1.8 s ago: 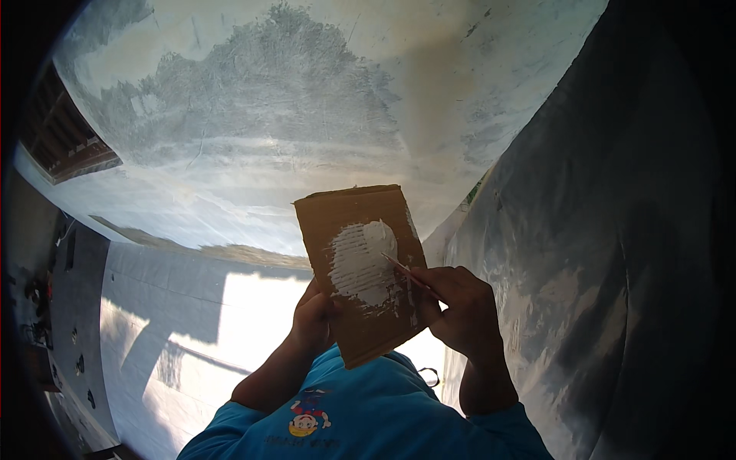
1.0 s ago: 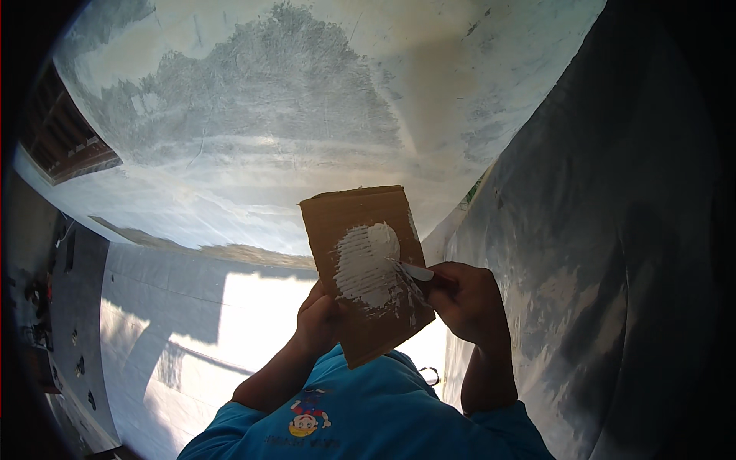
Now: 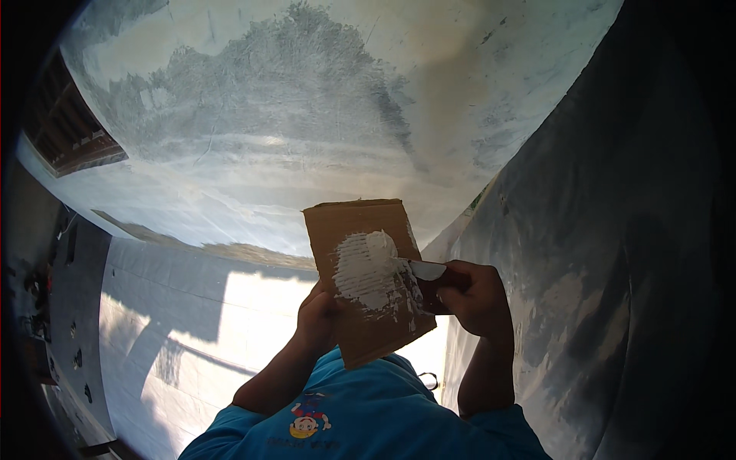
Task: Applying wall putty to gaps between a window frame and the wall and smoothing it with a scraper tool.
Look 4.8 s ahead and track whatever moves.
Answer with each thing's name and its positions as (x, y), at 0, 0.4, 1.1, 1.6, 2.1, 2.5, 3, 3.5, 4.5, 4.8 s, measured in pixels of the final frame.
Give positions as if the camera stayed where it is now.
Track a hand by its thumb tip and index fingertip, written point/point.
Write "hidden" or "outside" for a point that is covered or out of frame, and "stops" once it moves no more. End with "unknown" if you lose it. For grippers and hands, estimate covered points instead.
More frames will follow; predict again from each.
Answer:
brown cardboard putty palette: (369, 279) (341, 280) (285, 263) (303, 256) (328, 263) stops
red plastic scraper: (431, 286) (412, 267) outside outside (489, 7) (479, 14) (454, 57) (420, 76) (429, 35) outside
left hand: (333, 304)/(349, 274) (303, 297)/(321, 272) (240, 273)/(258, 257) (250, 262)/(274, 243) (274, 274)/(296, 254) (277, 274)/(296, 252) (283, 275)/(305, 252) stops
right hand: (445, 294)/(432, 275) (423, 277)/(418, 257) (481, 19)/outside (494, 9)/outside (457, 27)/outside (458, 30)/outside (436, 76)/(438, 33) (413, 98)/(413, 56) (418, 61)/(418, 27) outside

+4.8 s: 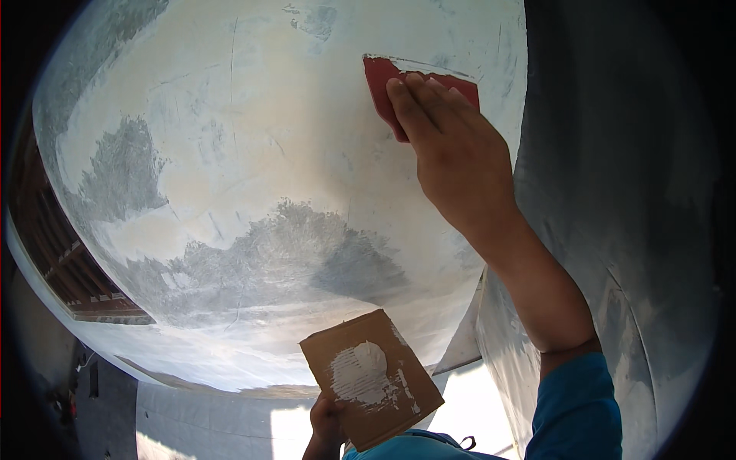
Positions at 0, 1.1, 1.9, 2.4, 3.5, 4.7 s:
brown cardboard putty palette: (370, 378) (377, 376) (368, 380) (348, 396) (211, 445) (139, 395)
red plastic scraper: (416, 97) (406, 126) (390, 294) (405, 353) (205, 422) (135, 380)
left hand: (334, 404)/(346, 380) (341, 402)/(351, 378) (334, 404)/(344, 381) (316, 410)/(325, 396) (199, 459)/(209, 447) (128, 399)/(139, 395)
right hand: (409, 145)/(401, 101) (398, 174)/(383, 136) (398, 315)/(379, 289) (416, 364)/(411, 356) (208, 419)/(206, 409) (136, 384)/(138, 377)

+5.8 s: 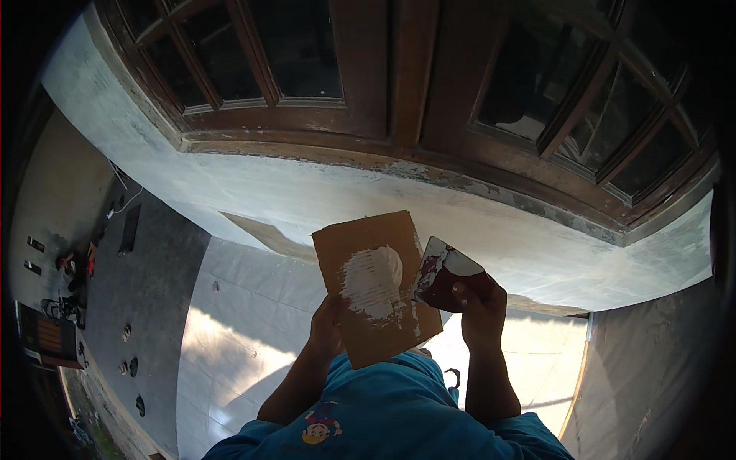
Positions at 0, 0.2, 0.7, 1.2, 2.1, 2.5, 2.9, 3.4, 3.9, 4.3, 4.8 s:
brown cardboard putty palette: (376, 286) (355, 281) (333, 280) (325, 278) (330, 275) (328, 274) (324, 274) (324, 276) (324, 278) (341, 292) (354, 289)
red plastic scraper: (449, 277) (435, 289) (376, 311) (364, 310) (372, 306) (369, 307) (371, 307) (370, 307) (367, 311) (381, 300) (408, 202)
left hand: (340, 300)/(355, 284) (320, 290)/(338, 276) (300, 280)/(322, 272) (287, 269)/(315, 269) (308, 297)/(317, 273) (308, 296)/(322, 279) (305, 289)/(329, 279) (308, 292)/(329, 282) (303, 278)/(325, 279) (309, 275)/(331, 278) (323, 264)/(346, 272)
right hand: (454, 287)/(455, 274) (440, 298)/(443, 283) (381, 315)/(388, 301) (368, 313)/(375, 300) (377, 308)/(385, 296) (372, 306)/(378, 295) (376, 308)/(383, 296) (375, 306)/(381, 293) (375, 309)/(378, 294) (390, 303)/(392, 288) (423, 223)/(417, 208)

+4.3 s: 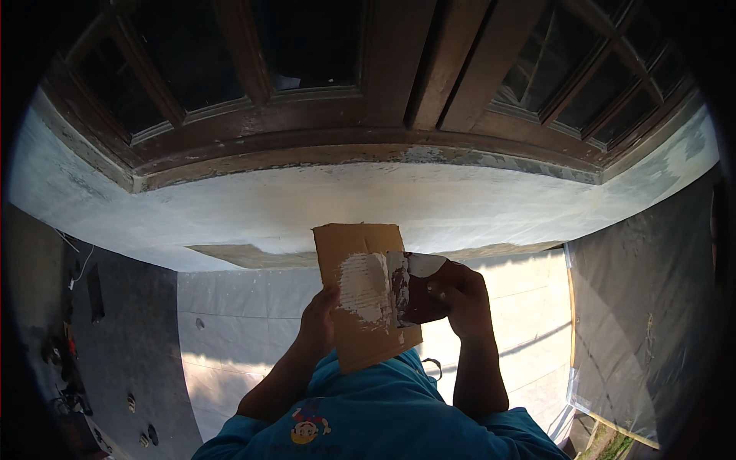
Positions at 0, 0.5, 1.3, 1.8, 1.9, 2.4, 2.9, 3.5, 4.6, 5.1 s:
brown cardboard putty palette: (368, 293) (378, 285) (372, 281) (368, 278) (367, 278) (373, 280) (372, 279) (372, 281) (369, 280) (364, 278)
red plastic scraper: (421, 289) (437, 187) (415, 188) (409, 184) (409, 184) (429, 171) (417, 169) (458, 166) (437, 164) (384, 191)
left hand: (330, 287)/(351, 282) (340, 270)/(361, 270) unknown
right hand: (432, 288)/(426, 273) (457, 205)/(450, 191) (423, 201)/(426, 190) (408, 194)/(406, 174) (416, 191)/(413, 173) (436, 180)/(428, 163) (424, 180)/(418, 160) (465, 181)/(454, 160) (446, 180)/(433, 164) (399, 204)/(396, 193)

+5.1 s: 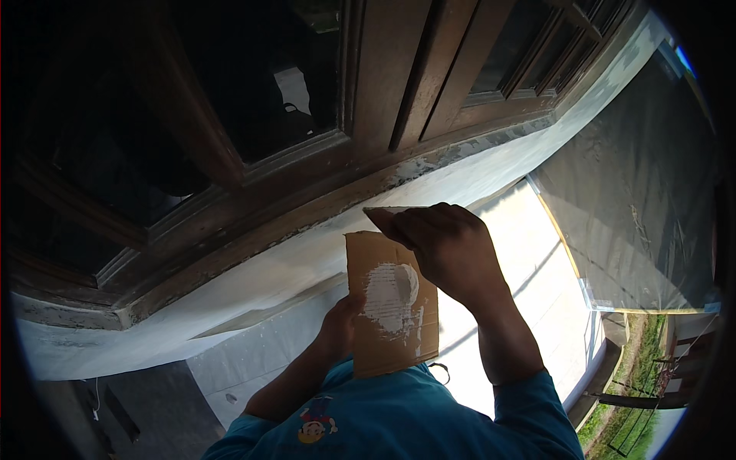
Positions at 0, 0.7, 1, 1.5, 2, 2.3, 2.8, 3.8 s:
brown cardboard putty palette: (392, 302) (384, 305) (399, 308) (407, 309) (409, 309) (409, 308) (398, 305) (331, 328)
red plastic scraper: (392, 223) (437, 308) (448, 310) (450, 318) (457, 311) (456, 313) (440, 311) (377, 212)
left hand: (357, 290)/(381, 293) (353, 299)/(377, 297) (370, 304)/(388, 299) (382, 308)/(398, 301) (394, 319)/(399, 309) (397, 326)/(398, 315) (392, 319)/(393, 310) (307, 321)/(320, 314)
right hand: (413, 230)/(406, 221) (448, 304)/(444, 293) (456, 306)/(453, 297) (458, 315)/(453, 306) (465, 307)/(461, 296) (462, 309)/(458, 298) (445, 308)/(439, 297) (362, 237)/(380, 205)

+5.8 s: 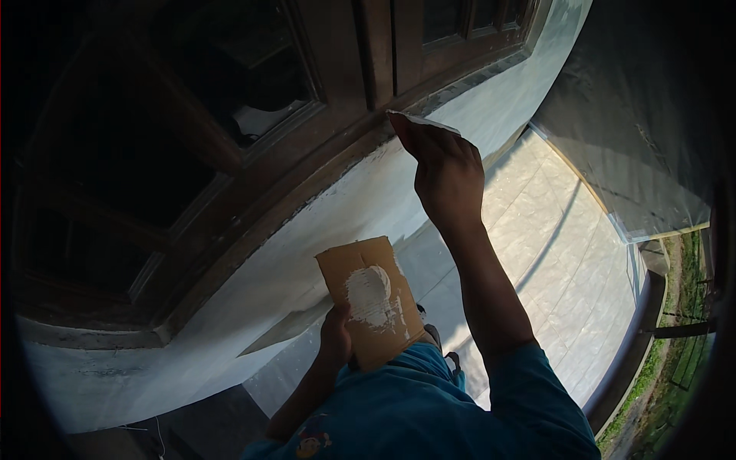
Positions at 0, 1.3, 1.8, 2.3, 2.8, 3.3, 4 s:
red plastic scraper: (416, 133) (411, 140) (410, 139) (388, 153) (375, 188) (366, 193) (419, 157)
right hand: (421, 149)/(416, 122) (408, 170)/(403, 137) (423, 151)/(400, 132) (408, 160)/(385, 152) (389, 192)/(370, 172) (379, 229)/(373, 189) (411, 193)/(413, 155)

